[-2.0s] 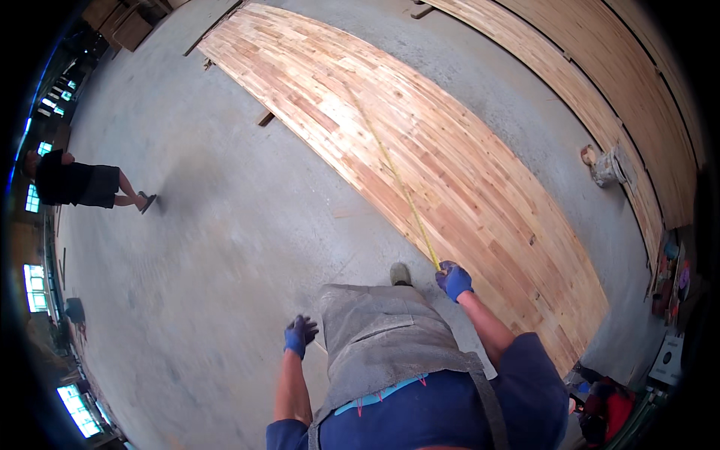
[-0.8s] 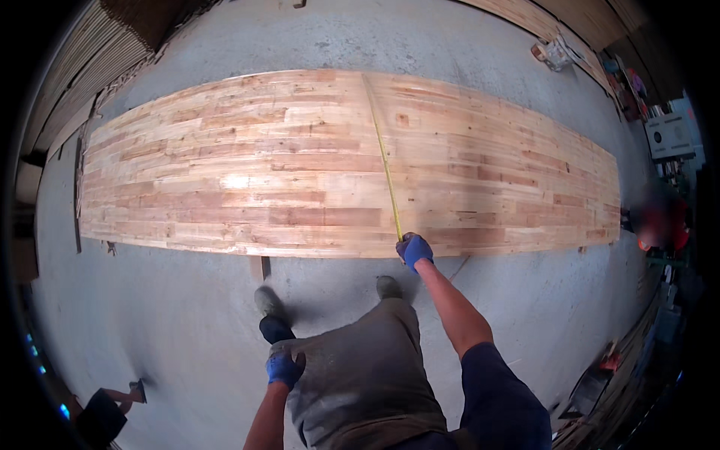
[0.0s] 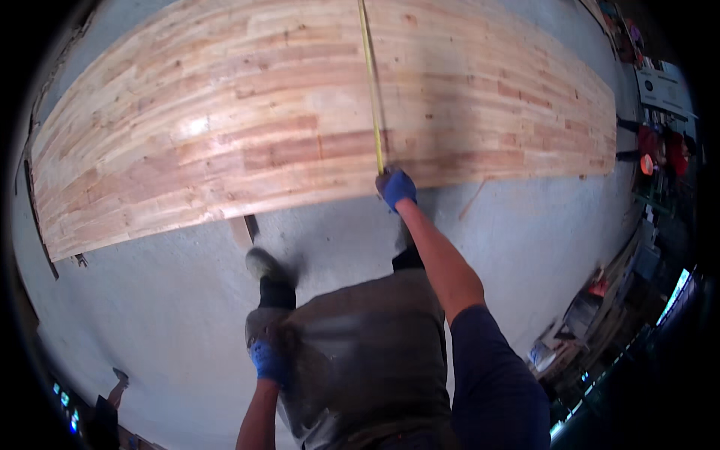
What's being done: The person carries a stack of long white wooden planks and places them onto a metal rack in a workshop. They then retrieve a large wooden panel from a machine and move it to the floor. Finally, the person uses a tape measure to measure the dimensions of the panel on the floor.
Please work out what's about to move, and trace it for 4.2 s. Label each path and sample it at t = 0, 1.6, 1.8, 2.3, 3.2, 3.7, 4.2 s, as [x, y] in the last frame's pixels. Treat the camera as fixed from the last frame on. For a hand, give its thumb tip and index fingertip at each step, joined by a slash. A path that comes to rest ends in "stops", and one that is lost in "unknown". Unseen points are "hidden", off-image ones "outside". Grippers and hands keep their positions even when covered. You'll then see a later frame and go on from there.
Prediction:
yellow tape measure: [382, 177] [382, 205] stops
right hand: [386, 177]/[388, 177] [379, 211]/[381, 207] stops

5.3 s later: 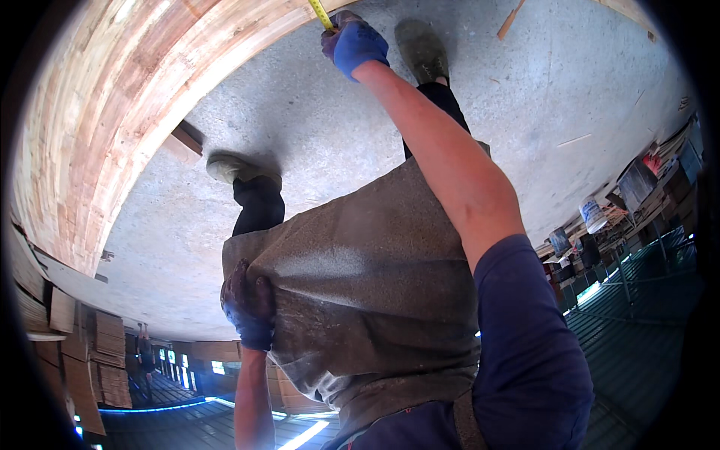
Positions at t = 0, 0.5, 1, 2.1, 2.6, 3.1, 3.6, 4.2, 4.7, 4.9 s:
yellow tape measure: [334, 26] [335, 26] [334, 27] [333, 26] [332, 27] [332, 27] [332, 27] [338, 27] [346, 18] [311, 24]
right hand: [326, 36]/[335, 26] [326, 36]/[336, 27] [326, 37]/[337, 27] [323, 39]/[334, 30] [325, 37]/[335, 29] [322, 39]/[335, 31] [324, 38]/[335, 29] [328, 37]/[338, 30] [340, 21]/[343, 21] [304, 33]/[309, 27]

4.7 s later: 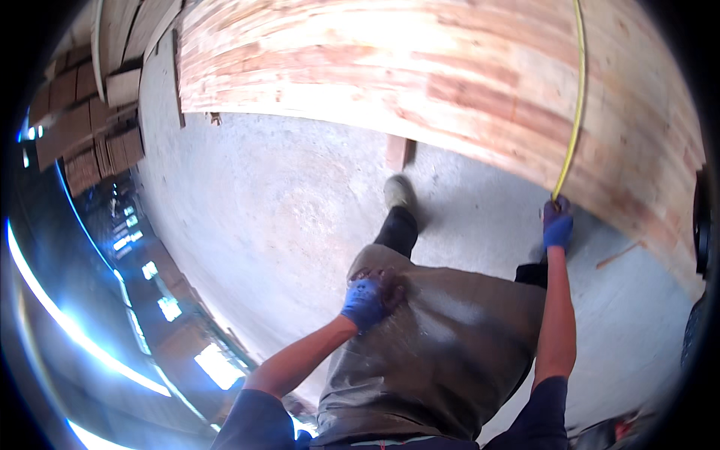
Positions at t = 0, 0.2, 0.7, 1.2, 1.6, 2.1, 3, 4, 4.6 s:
yellow tape measure: [554, 204] [549, 197] [341, 157] [202, 123] [179, 135] [175, 125] [178, 120] [190, 115] [191, 115]
left hand: [401, 288]/[393, 270] [386, 287]/[376, 268] [256, 276]/[260, 270] [230, 281]/[237, 283] [188, 231]/[193, 233] [153, 168]/[154, 165] [156, 149]/[159, 144] stops
right hand: [551, 203]/[551, 203] [543, 199]/[545, 196] [340, 161]/[339, 158] [202, 129]/[206, 126] [178, 138]/[181, 134] [173, 126]/[177, 124] [176, 120]/[179, 119] [188, 116]/[192, 116] [189, 116]/[193, 115]

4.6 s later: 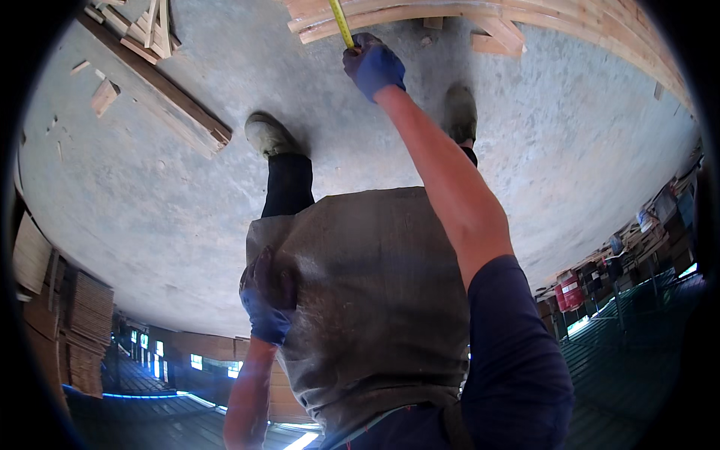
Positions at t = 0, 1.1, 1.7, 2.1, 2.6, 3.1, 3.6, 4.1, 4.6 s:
yellow tape measure: [354, 47] [540, 272] [591, 283] [636, 246] [675, 224] hidden hidden hidden hidden
left hand: [287, 272]/[269, 250] [430, 236]/[407, 207] [652, 137]/[644, 126] unknown
right hand: [350, 53]/[357, 46] [536, 278]/[534, 274] [593, 285]/[588, 284] [638, 247]/[634, 246] [676, 225]/[674, 223] unknown

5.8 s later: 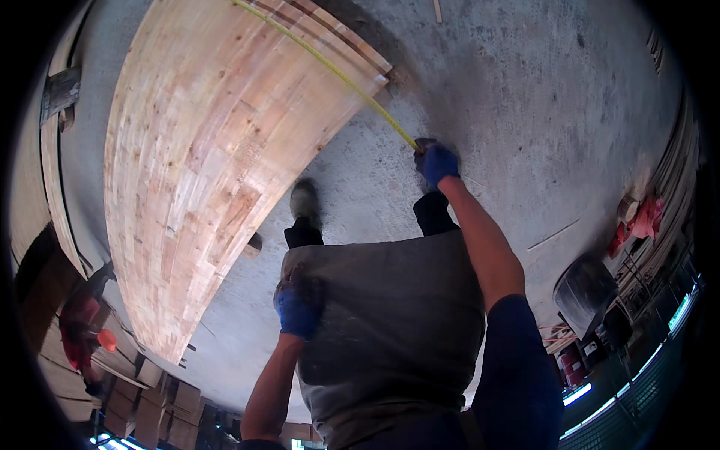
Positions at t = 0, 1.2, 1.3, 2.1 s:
yellow tape measure: [421, 148] [413, 146] [414, 146] [602, 236]
left hand: [317, 280]/[302, 264] [320, 281]/[306, 264] [318, 280]/[304, 262] [386, 254]/[374, 247]
right hand: [417, 153]/[417, 143] [409, 149]/[410, 140] [409, 149]/[410, 140] [600, 244]/[597, 238]

